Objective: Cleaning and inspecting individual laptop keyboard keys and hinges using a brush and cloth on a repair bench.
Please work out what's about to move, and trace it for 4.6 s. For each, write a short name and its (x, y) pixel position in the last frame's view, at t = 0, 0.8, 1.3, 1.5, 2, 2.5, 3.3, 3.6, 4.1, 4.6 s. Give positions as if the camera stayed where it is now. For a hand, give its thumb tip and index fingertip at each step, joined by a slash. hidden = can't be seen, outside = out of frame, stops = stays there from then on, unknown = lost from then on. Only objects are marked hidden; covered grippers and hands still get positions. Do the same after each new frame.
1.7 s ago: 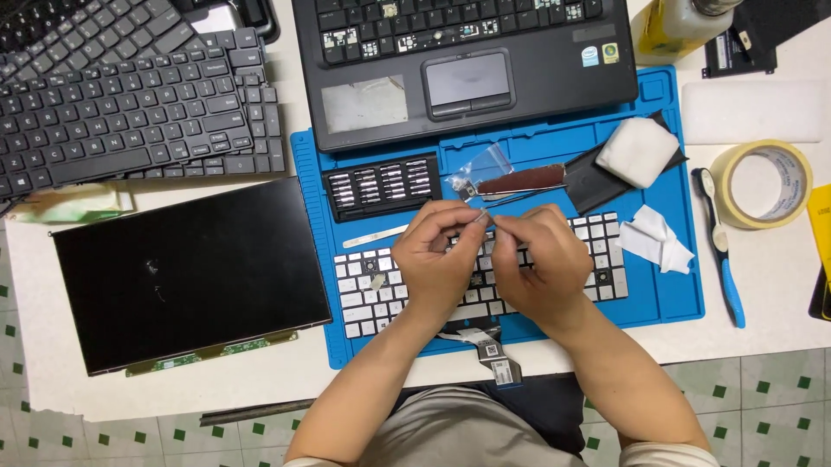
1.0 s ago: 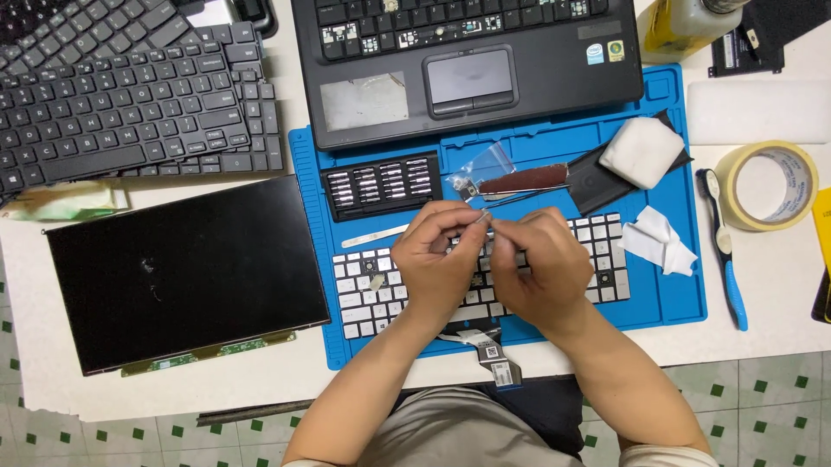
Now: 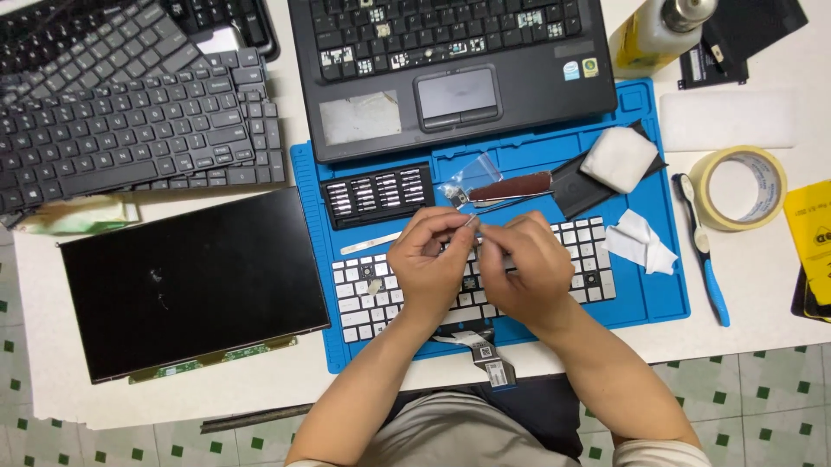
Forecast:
right hand: (495, 234)/(477, 230) (489, 232)/(476, 230) (485, 235)/(471, 231) (486, 233)/(472, 229) (490, 232)/(476, 228) (494, 231)/(480, 225) (506, 231)/(491, 227) (497, 230)/(489, 228) (499, 220)/(489, 216) (496, 226)/(484, 222)

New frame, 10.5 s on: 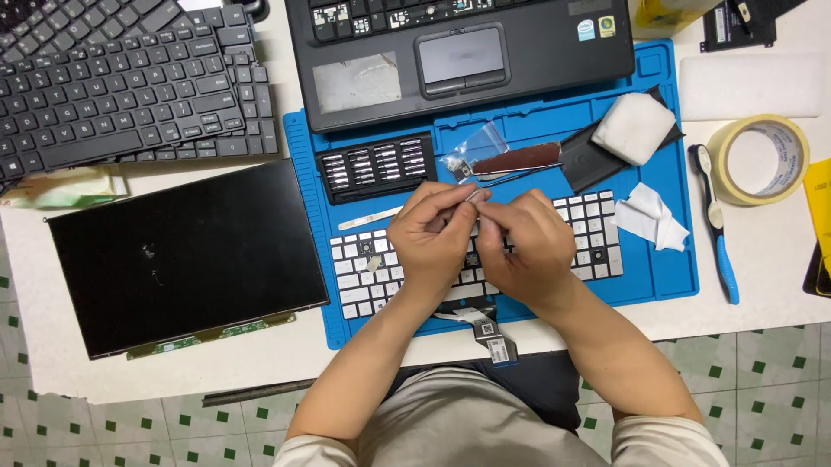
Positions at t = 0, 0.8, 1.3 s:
left hand: (476, 195)/(474, 184) (475, 194)/(471, 186) (494, 202)/(480, 185)
right hand: (490, 213)/(477, 209) (484, 212)/(472, 210) (692, 179)/(687, 171)

